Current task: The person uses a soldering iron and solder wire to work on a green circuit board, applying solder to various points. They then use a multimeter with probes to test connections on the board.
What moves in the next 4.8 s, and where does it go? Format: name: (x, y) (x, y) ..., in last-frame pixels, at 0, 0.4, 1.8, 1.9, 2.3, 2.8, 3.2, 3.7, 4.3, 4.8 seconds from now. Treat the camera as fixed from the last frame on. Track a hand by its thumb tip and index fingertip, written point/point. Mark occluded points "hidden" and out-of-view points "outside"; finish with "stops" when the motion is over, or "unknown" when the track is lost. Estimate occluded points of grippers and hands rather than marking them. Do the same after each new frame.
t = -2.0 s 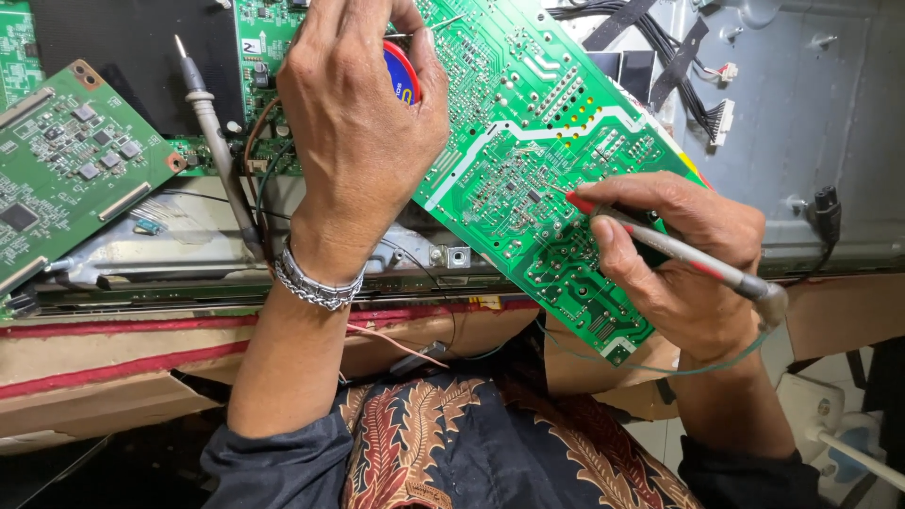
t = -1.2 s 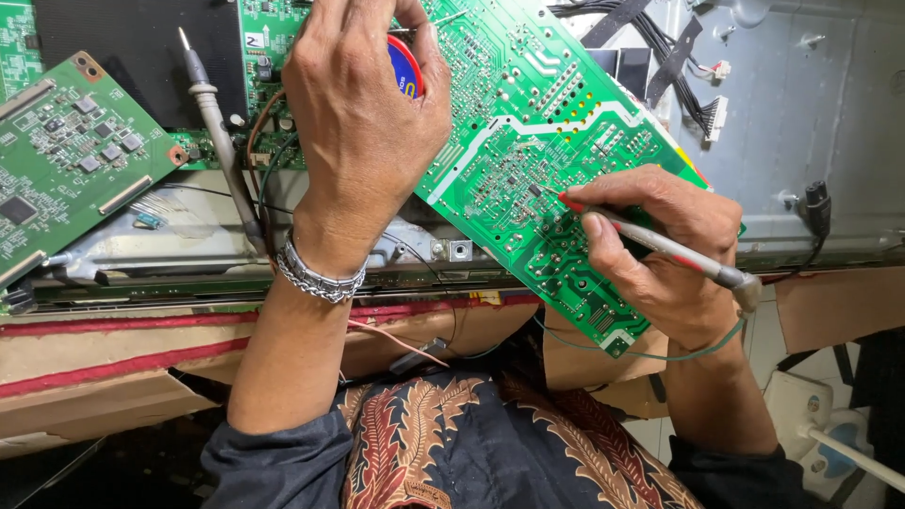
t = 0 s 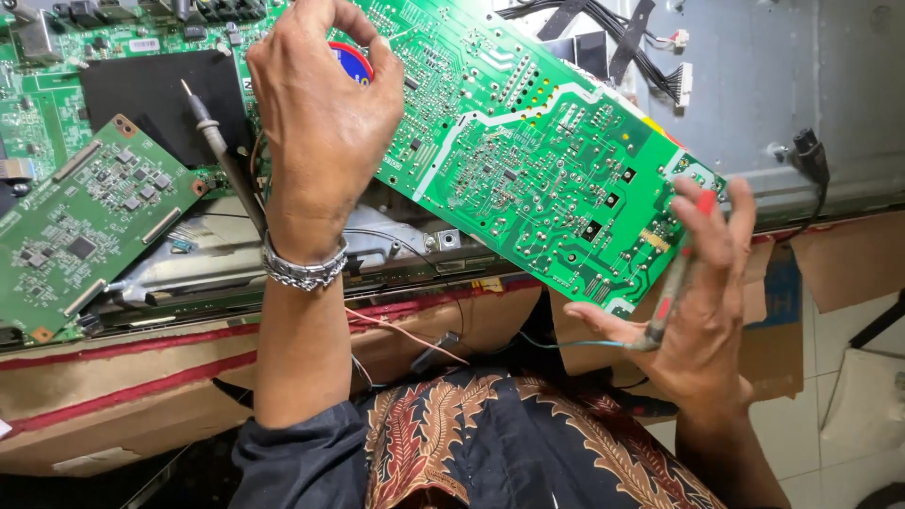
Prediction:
large green circuit board: (502, 130) (516, 125) (523, 101) stops
red and grey multimeter probe: (677, 271) (740, 286) (661, 175) (661, 172) (656, 173) (640, 179) (648, 183) (641, 186) (645, 187) (636, 188)
red and blue solder wire spool: (351, 65) (328, 57) (452, 74) (453, 75) (451, 80) (452, 86) stops
left hand: (379, 42)/(364, 45) (371, 40)/(364, 52) (493, 53)/(482, 39) (491, 54)/(477, 45) (490, 58)/(489, 24) (489, 60)/(489, 24) (489, 59)/(490, 19) stops
right hand: (572, 310)/(686, 208) (673, 257)/(788, 213) (613, 127)/(621, 101) (605, 126)/(610, 106) (594, 127)/(580, 133) (582, 136)/(569, 141) (595, 140)/(585, 139) (594, 143)/(579, 139) stops

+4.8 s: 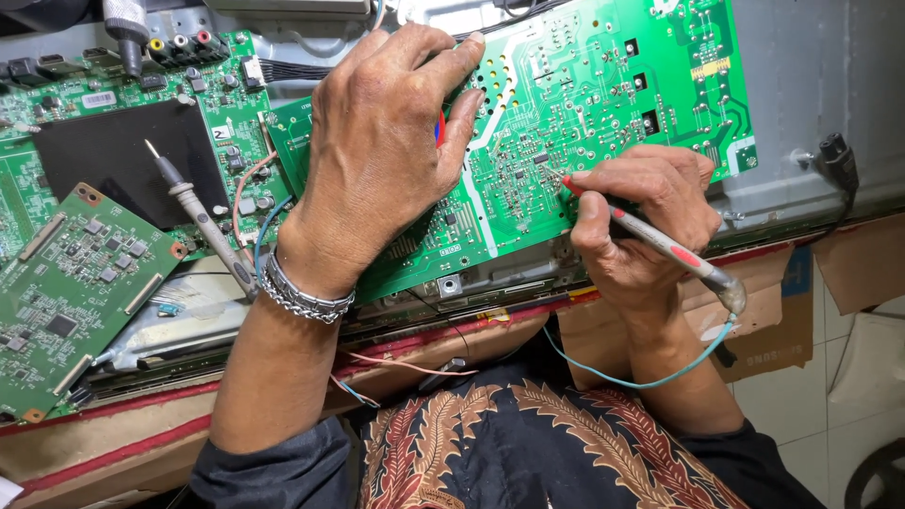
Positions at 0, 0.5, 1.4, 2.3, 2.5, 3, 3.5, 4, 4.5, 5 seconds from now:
red and grey multimeter probe: (649, 235) (656, 235) (663, 230) (661, 230) (665, 228) (656, 230) (703, 233) (756, 210) (701, 197) (693, 196)
left hand: (479, 94)/(477, 50) (477, 96)/(476, 49) (479, 93)/(478, 49) (479, 96)/(478, 48) (479, 94)/(478, 48) (479, 95)/(479, 47) (478, 92)/(479, 57) (487, 82)/(497, 50) (484, 86)/(486, 63) (482, 91)/(480, 63)
right hand: (597, 183)/(581, 182) (599, 181)/(581, 181) (606, 180)/(591, 179) (606, 179)/(589, 178) (607, 178)/(590, 177) (603, 180)/(585, 179) (651, 185)/(637, 180) (713, 166)/(690, 145) (634, 151)/(609, 150) (616, 155)/(593, 163)

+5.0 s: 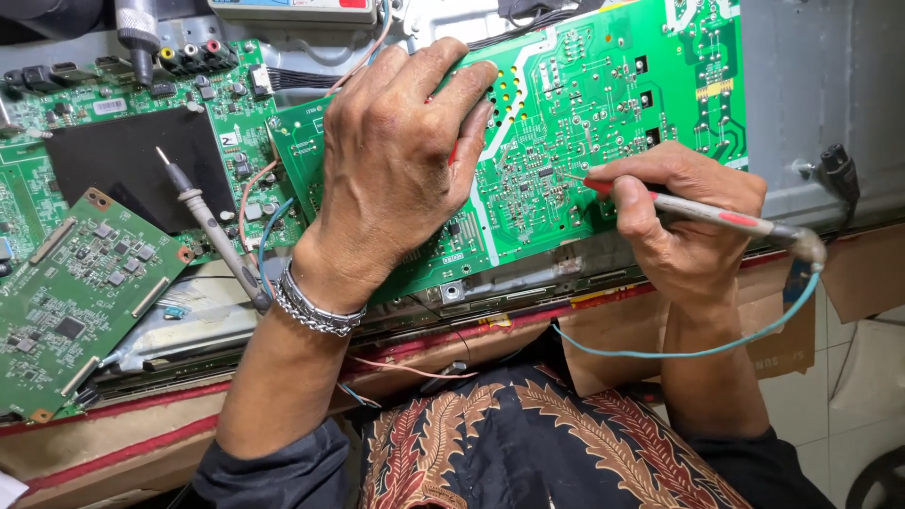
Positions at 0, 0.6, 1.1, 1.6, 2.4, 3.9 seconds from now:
red and grey multimeter probe: (696, 211) (698, 216) (704, 225) (698, 221) (695, 206) (768, 195)
right hand: (620, 168)/(597, 175) (635, 170)/(640, 146) (613, 186)/(606, 188) (600, 185)/(595, 187) (595, 172)/(590, 175) (698, 152)/(700, 136)

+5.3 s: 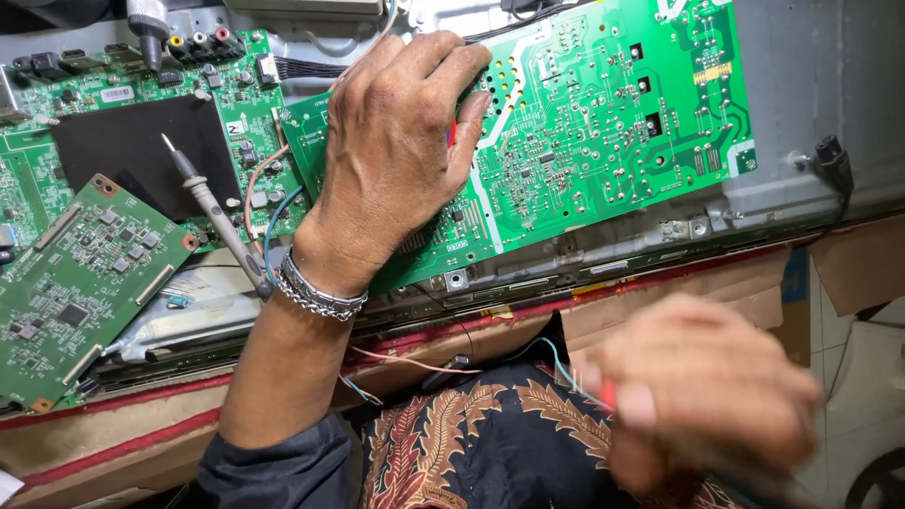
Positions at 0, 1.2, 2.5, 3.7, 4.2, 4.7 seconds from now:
red and grey multimeter probe: (693, 445) (654, 216) (651, 213) (647, 195) (641, 194) (695, 223)
right hand: (599, 419)/(621, 415) (559, 183)/(557, 184) (554, 183)/(554, 180) (550, 168)/(548, 167) (543, 163)/(543, 161) (598, 177)/(587, 173)

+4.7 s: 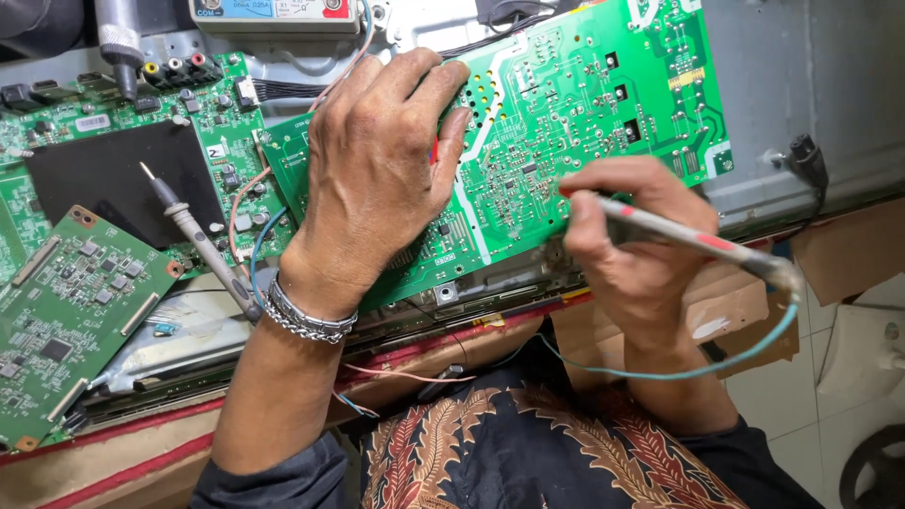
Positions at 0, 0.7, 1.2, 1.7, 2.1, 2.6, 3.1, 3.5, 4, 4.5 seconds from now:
red and grey multimeter probe: (676, 230) (683, 181) (693, 173) (666, 184) (712, 175) (740, 154) (739, 156) (742, 161) (721, 152) (729, 147)
red and blue solder wire spool: (434, 153) (433, 149) (432, 151) (434, 156) (434, 155) (436, 155) (436, 150) (218, 123) (214, 168) (232, 189)
left hand: (466, 113)/(463, 75) (466, 108)/(466, 69) (466, 110)/(465, 69) (465, 110)/(462, 70) (466, 112)/(464, 70) (469, 104)/(478, 78) (466, 114)/(469, 90) (291, 73)/(285, 41) (271, 111)/(270, 117) (266, 113)/(268, 118)
right hand: (580, 188)/(569, 184) (593, 145)/(587, 147) (596, 144)/(588, 148) (570, 157)/(564, 160) (631, 138)/(622, 132) (723, 98)/(719, 69) (710, 103)/(705, 73) (717, 112)/(720, 79) (692, 104)/(700, 74) (684, 99)/(696, 72)

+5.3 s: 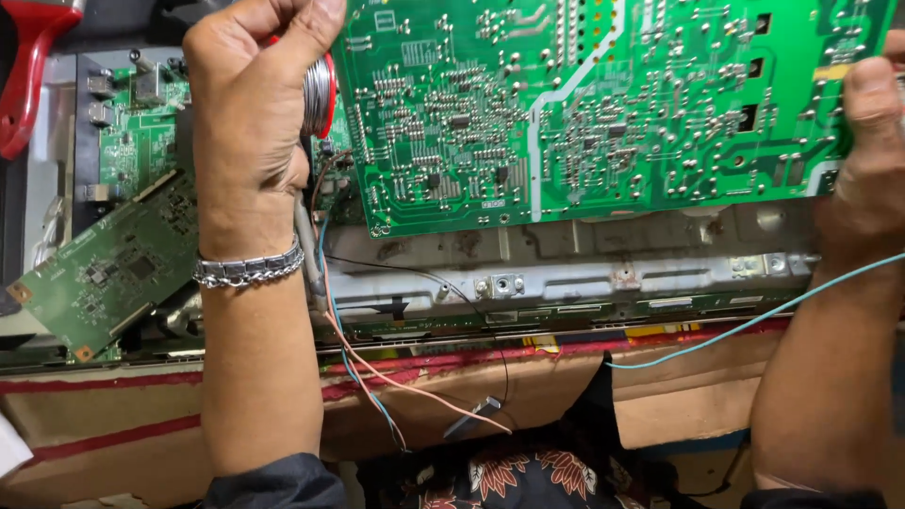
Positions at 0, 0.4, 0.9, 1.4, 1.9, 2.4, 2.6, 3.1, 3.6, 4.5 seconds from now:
large green circuit board: (594, 93) (585, 100) (573, 107) stops
red and grey multimeter probe: (879, 143) (897, 143) (867, 143) (866, 139) (864, 138) (863, 137) (862, 136) (862, 139) stops
left hand: outside/(341, 11) outside (344, 3)/(342, 12) (349, 15)/(345, 25) stops
right hand: (868, 71)/(875, 47) (831, 68)/(846, 54) (806, 71)/(826, 55) (802, 68)/(823, 51) (799, 70)/(819, 55) (800, 69)/(819, 54) (800, 71)/(819, 54) (798, 70)/(818, 54) (800, 71)/(818, 54) (804, 73)/(826, 57)

